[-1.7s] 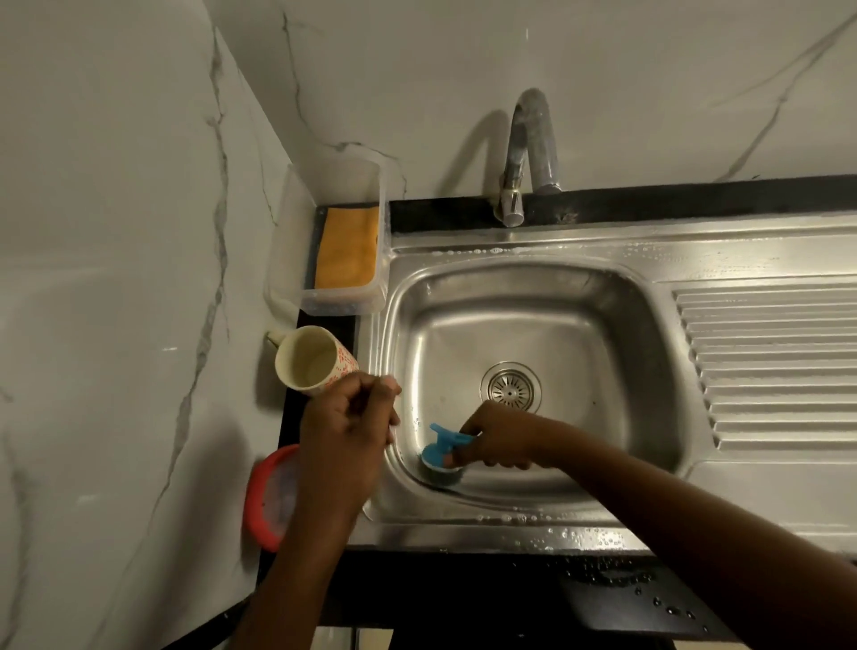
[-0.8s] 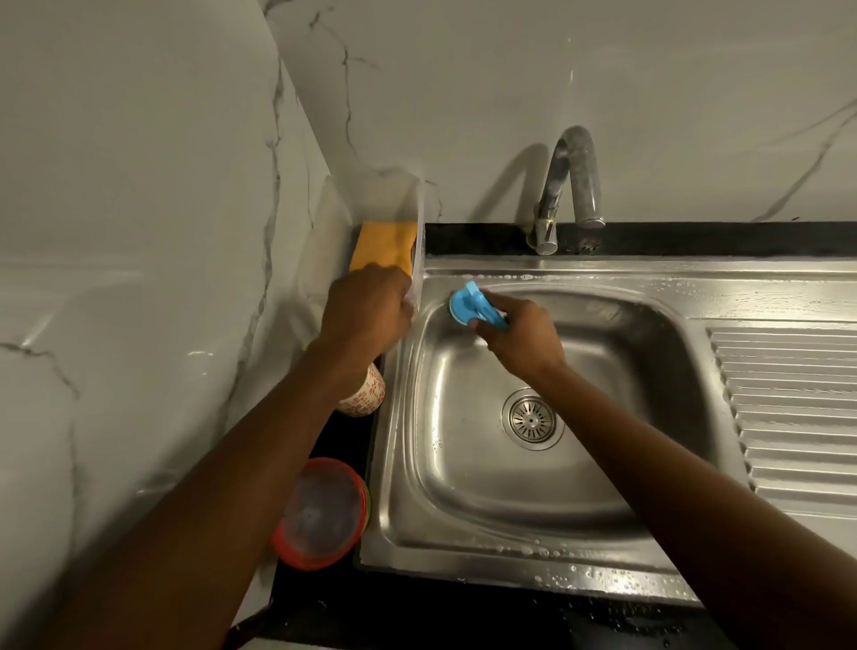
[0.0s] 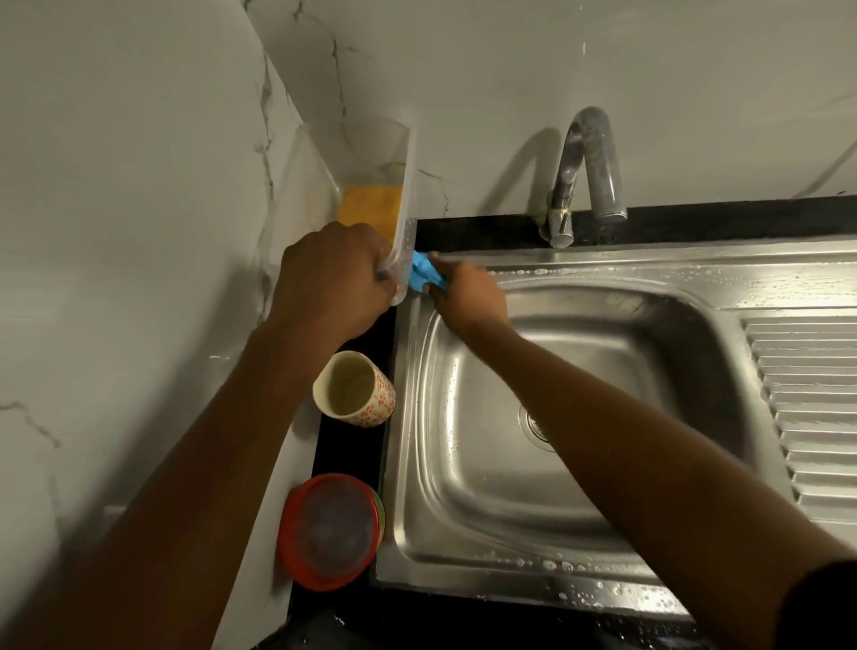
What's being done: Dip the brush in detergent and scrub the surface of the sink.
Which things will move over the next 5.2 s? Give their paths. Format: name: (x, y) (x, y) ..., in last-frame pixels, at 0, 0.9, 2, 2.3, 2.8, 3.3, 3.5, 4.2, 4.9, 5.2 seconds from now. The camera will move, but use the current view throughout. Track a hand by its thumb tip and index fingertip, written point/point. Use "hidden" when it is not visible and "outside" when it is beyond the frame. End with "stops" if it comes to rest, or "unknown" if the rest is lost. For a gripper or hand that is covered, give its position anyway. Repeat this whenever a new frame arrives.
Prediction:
blue scrub brush: (424, 272) (475, 362) (464, 340) (468, 330) (606, 312) (594, 318) (548, 327) (473, 336) (515, 304) (472, 321)
clear plastic tub with orange cloth: (351, 198) (373, 248) (371, 266) stops
left hand: (394, 265)/(378, 255) (409, 312)/(396, 296) (441, 336)/(424, 328) (456, 356)/(436, 364) (470, 384)/(449, 399) (466, 396)/(449, 412) (465, 406)/(446, 421) (468, 414)/(452, 427) (464, 420)/(448, 435) (472, 428)/(454, 444)
right hand: (432, 280)/(440, 251) (474, 371)/(480, 353) (462, 334)/(463, 356) (470, 326)/(474, 349) (598, 307)/(594, 325) (565, 315)/(562, 328) (526, 340)/(530, 350) (478, 330)/(487, 341) (520, 304)/(529, 319) (474, 320)/(482, 332)

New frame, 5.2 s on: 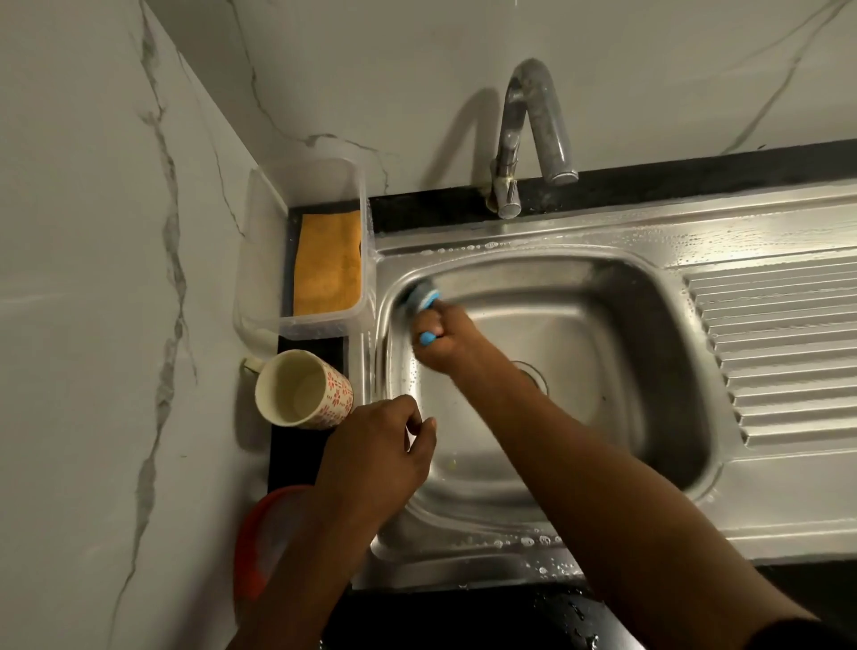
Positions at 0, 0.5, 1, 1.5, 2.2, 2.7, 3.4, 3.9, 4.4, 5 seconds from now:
blue scrub brush: (426, 302) (506, 322) (594, 348) (588, 291) (588, 321) (386, 467) (288, 563) (368, 489) (717, 402) (644, 424)
left hand: (437, 415)/(419, 434) (486, 428)/(470, 446) (525, 457)/(513, 479) (567, 474)/(559, 496) (557, 485)/(546, 511) (451, 581)/(440, 615) (398, 604)/outside (441, 572)/(431, 609) (537, 511)/(523, 538) (587, 501)/(573, 523)
right hand: (428, 301)/(438, 312) (518, 323)/(513, 299) (610, 345)/(604, 340) (609, 296)/(613, 281) (602, 316)/(602, 306) (403, 470)/(387, 446) (299, 562)/(290, 527) (391, 481)/(385, 480) (714, 400)/(708, 389) (650, 414)/(641, 400)

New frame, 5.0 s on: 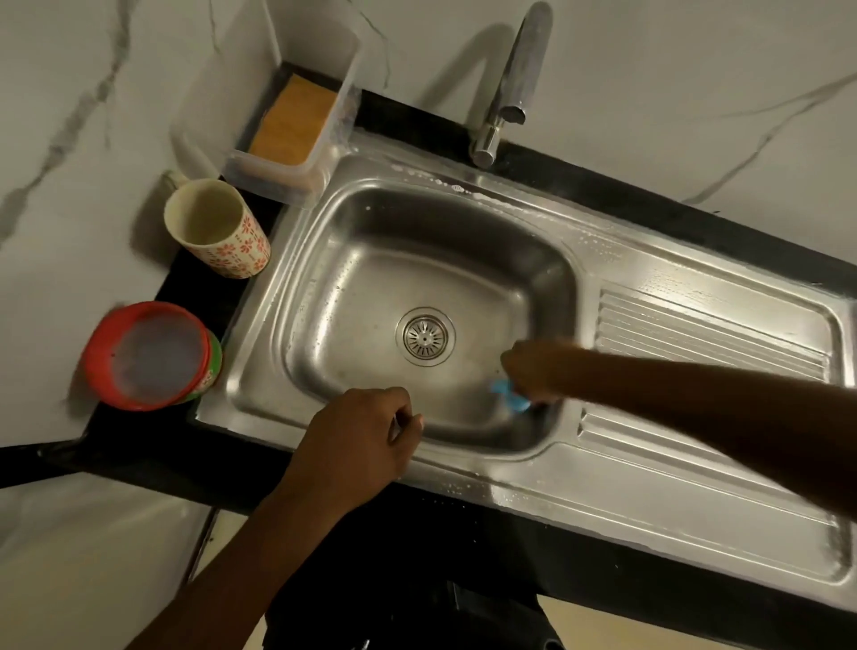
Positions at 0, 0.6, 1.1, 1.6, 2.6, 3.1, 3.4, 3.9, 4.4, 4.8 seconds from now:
blue scrub brush: (512, 393) (512, 319) (496, 360) (525, 353) (525, 272) (534, 277) (510, 305) (502, 315) (384, 399) (471, 420)
left hand: (425, 413)/(405, 426) (425, 403)/(404, 418) (421, 416)/(404, 430) (436, 430)/(415, 448) (417, 432)/(397, 450) (428, 436)/(405, 453) (412, 439)/(396, 456) (399, 438)/(379, 454) (346, 423)/(329, 440) (335, 411)/(313, 428)
right hand: (519, 385)/(520, 373) (525, 314)/(523, 315) (517, 359)/(510, 351) (531, 349)/(542, 351) (545, 287)/(554, 272) (556, 278)/(564, 264) (527, 302)/(530, 298) (514, 322)/(518, 313) (393, 383)/(396, 386) (463, 402)/(473, 415)

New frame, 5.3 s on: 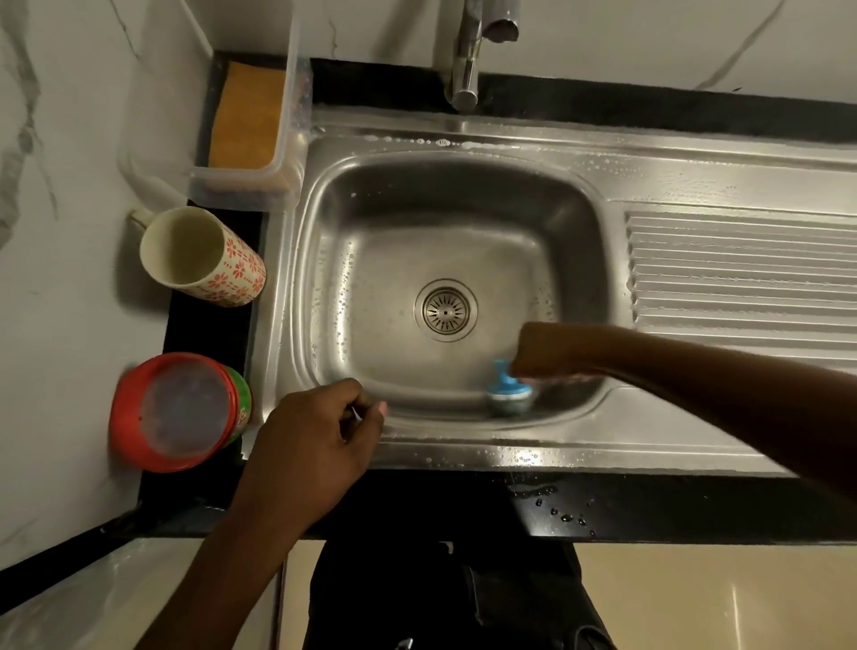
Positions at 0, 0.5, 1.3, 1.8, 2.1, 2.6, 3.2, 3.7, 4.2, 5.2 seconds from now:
blue scrub brush: (510, 386) (425, 385) (587, 385) (399, 373) (399, 378) (364, 350) (390, 370) (394, 368) (404, 365) (422, 260)
left hand: (385, 402)/(374, 420) (382, 390)/(368, 412) (376, 396)/(361, 421) (382, 402)/(369, 424) (375, 396)/(360, 418) (370, 380)/(353, 402) (376, 372)/(364, 390) (378, 375)/(365, 392) (382, 367)/(366, 384) (388, 355)/(371, 373)
right hand: (514, 370)/(535, 376) (435, 378)/(460, 393) (597, 389)/(586, 374) (403, 375)/(405, 366) (413, 380)/(397, 363) (388, 354)/(368, 333) (410, 373)/(385, 358) (415, 370)/(389, 354) (422, 370)/(401, 352) (427, 272)/(431, 255)

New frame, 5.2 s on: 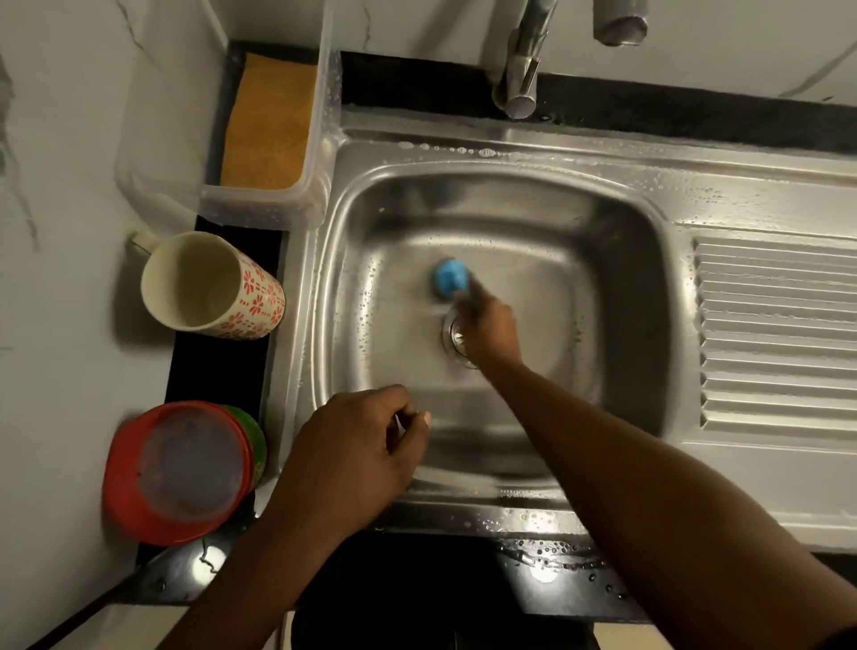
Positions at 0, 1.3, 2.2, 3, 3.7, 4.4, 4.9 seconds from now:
blue scrub brush: (455, 280) (520, 270) (548, 339) (549, 373) (558, 363) (461, 396) (523, 366)
left hand: (430, 410)/(409, 430) (438, 417)/(419, 437) (445, 430)/(422, 449) (440, 435)/(420, 452) (444, 435)/(425, 456) (442, 442)/(426, 460) (427, 467)/(404, 487)
right hand: (461, 294)/(464, 274) (524, 281)/(530, 260) (551, 349)/(558, 338) (554, 382)/(552, 364) (575, 376)/(576, 361) (469, 401)/(468, 388) (528, 377)/(524, 361)

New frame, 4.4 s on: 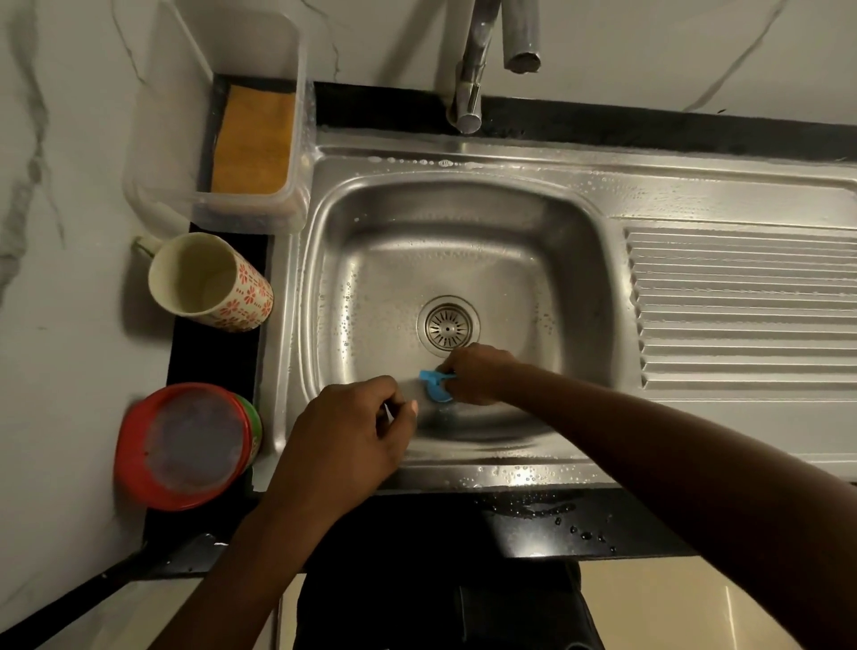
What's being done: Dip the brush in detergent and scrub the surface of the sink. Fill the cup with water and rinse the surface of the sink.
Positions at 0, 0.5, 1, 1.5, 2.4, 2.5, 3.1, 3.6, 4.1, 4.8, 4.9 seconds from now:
blue scrub brush: (438, 383) (490, 348) (572, 348) (674, 357) (289, 559) (254, 558) (222, 549) (269, 541) stops
cream mug with red flowers: (209, 281) (209, 281) (209, 281) (209, 281) (209, 281) (209, 281) (209, 281) (209, 281) (209, 281) (250, 295) (284, 301)
left hand: (417, 402)/(404, 417) (404, 417)/(385, 436) (439, 440)/(419, 471) (609, 441)/(609, 494) outside outside outside (202, 639)/outside (202, 451)/(200, 444) (244, 392)/(153, 325) (298, 391)/(186, 309)
right hand: (444, 384)/(444, 374) (494, 355)/(490, 343) (586, 374)/(598, 364) (737, 391)/(730, 422) (328, 620)/(311, 575) (287, 617)/(273, 575) (252, 588)/(228, 545) (325, 489)/(307, 458) (235, 368)/(227, 266) (204, 356)/(235, 256) (235, 366)/(277, 266)

